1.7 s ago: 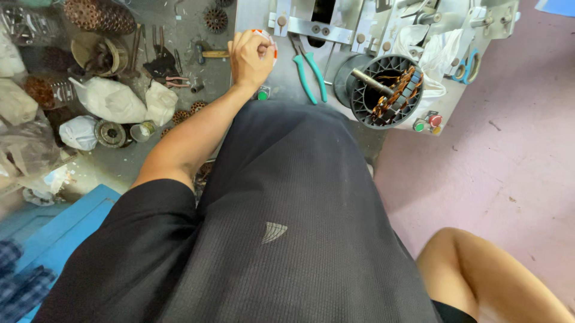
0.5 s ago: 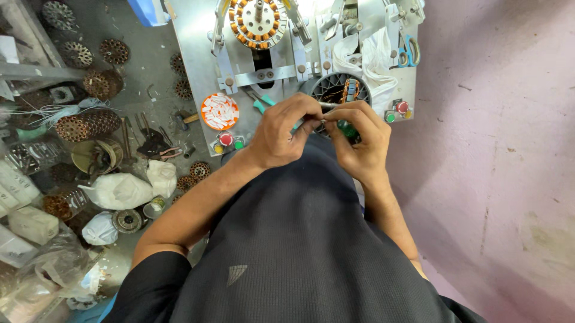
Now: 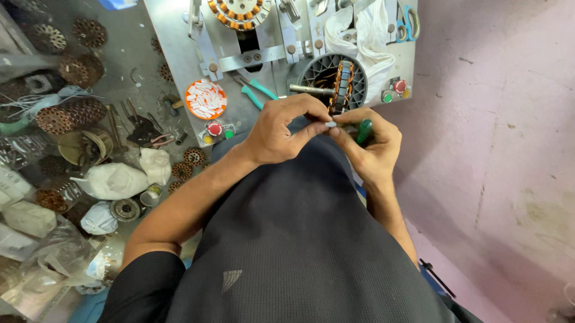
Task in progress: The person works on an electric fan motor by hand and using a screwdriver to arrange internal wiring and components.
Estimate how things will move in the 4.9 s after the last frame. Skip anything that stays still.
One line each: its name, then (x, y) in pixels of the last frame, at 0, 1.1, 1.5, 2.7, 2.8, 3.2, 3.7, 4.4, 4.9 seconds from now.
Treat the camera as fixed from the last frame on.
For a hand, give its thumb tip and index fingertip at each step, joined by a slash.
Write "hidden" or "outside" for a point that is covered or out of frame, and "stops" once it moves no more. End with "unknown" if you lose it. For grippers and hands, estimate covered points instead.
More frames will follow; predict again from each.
green-handled screwdriver: (363, 134) (355, 115) (358, 102) (376, 87) (381, 82) (391, 98) (388, 106) (397, 111) (402, 111)
small white insulation strip: (331, 124) (349, 93) hidden hidden hidden hidden hidden hidden hidden
left hand: (326, 126)/(326, 117) (340, 88)/(356, 70) (343, 87)/(354, 72) (338, 107)/(356, 58) (342, 117)/(358, 52) (341, 123)/(357, 67) (329, 71)/(323, 48) (278, 22)/(233, 17) (282, 60)/(241, 35)
right hand: (334, 126)/(340, 120) (348, 99)/(356, 94) (353, 99)/(356, 87) (355, 90)/(378, 59) (372, 87)/(398, 53) (400, 92)/(424, 84) (377, 106)/(430, 96) (387, 108)/(435, 102) (387, 107)/(446, 102)

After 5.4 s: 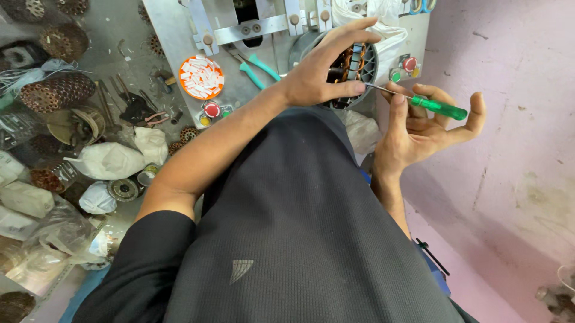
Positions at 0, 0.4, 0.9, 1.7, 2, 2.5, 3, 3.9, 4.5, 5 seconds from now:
green-handled screwdriver: (419, 100) (400, 104) (377, 112) (411, 79) (412, 63) (384, 79) (392, 111) (375, 116) (358, 121) (347, 118)
copper-wound fan stator with shaft: (353, 68) (349, 70) (348, 70) (346, 73) (345, 76) (336, 79) (345, 84) stops
small white insulation strip: hidden hidden hidden hidden hidden hidden hidden hidden (212, 67) (313, 89)
left hand: (363, 90)/(376, 40) (342, 69)/(363, 44) (345, 74)/(359, 58) (343, 71)/(359, 55) (345, 74)/(358, 60) (335, 77)/(342, 53) (196, 63)/(178, 48) (194, 63)/(195, 54) (230, 70)/(216, 49) (309, 95)/(308, 83)
right hand: (399, 94)/(478, 99) (381, 92)/(424, 109) (363, 96)/(389, 127) (390, 68)/(438, 78) (386, 56)/(442, 47) (369, 77)/(405, 74) (391, 96)/(417, 85) (371, 96)/(396, 87) (343, 101)/(335, 89) (321, 91)/(324, 81)

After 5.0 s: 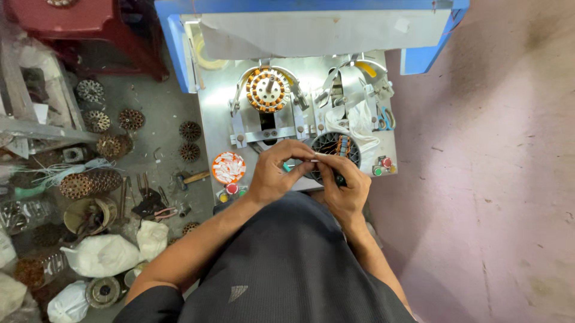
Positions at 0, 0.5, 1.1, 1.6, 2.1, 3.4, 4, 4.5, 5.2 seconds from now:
green-handled screwdriver: (340, 179) (349, 188) (345, 198) (351, 207) (360, 193) (352, 193) (351, 185) (369, 176) (364, 171)
copper-wound fan stator with shaft: (341, 150) (341, 150) (341, 150) (341, 150) (336, 167) (337, 163) (334, 166) stops
small white insulation strip: (314, 161) (323, 173) (327, 187) (330, 187) (342, 174) (343, 172) (340, 168) (340, 173) hidden
left hand: (312, 166)/(311, 157) (318, 176)/(318, 169) (324, 187)/(325, 184) (325, 187)/(327, 180) (341, 192)/(346, 140) (335, 175)/(344, 158) (333, 166)/(342, 156) (329, 173)/(340, 157) (329, 176)/(341, 158)
right hand: (320, 161)/(322, 154) (327, 174)/(330, 168) (331, 187)/(333, 184) (331, 189)/(336, 184) (344, 178)/(350, 174) (344, 177)/(348, 173) (342, 175)/(343, 169) (343, 176)/(346, 170) (336, 170)/(350, 165)

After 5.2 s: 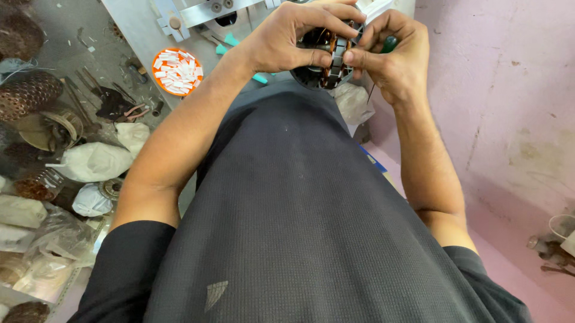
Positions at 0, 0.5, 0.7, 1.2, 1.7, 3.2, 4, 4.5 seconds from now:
green-handled screwdriver: (385, 52) (399, 68) (396, 85) (371, 96) (422, 67) (401, 70) (341, 94) (349, 109)
copper-wound fan stator with shaft: (338, 55) (345, 54) (347, 55) (348, 64) (352, 61) (365, 44) stops
left hand: (332, 68)/(351, 34) (340, 89)/(365, 18) (336, 94)/(359, 25) (331, 65)/(351, 39) (335, 58)/(355, 41) (193, 68)/(188, 61) (295, 92)/(295, 88) (300, 95)/(297, 88)
right hand: (343, 53)/(365, 43) (415, 61)/(434, 54) (379, 81)/(437, 83) (359, 85)/(393, 114) (399, 59)/(461, 55) (390, 58)/(385, 44) (308, 87)/(315, 81) (314, 91)/(321, 86)

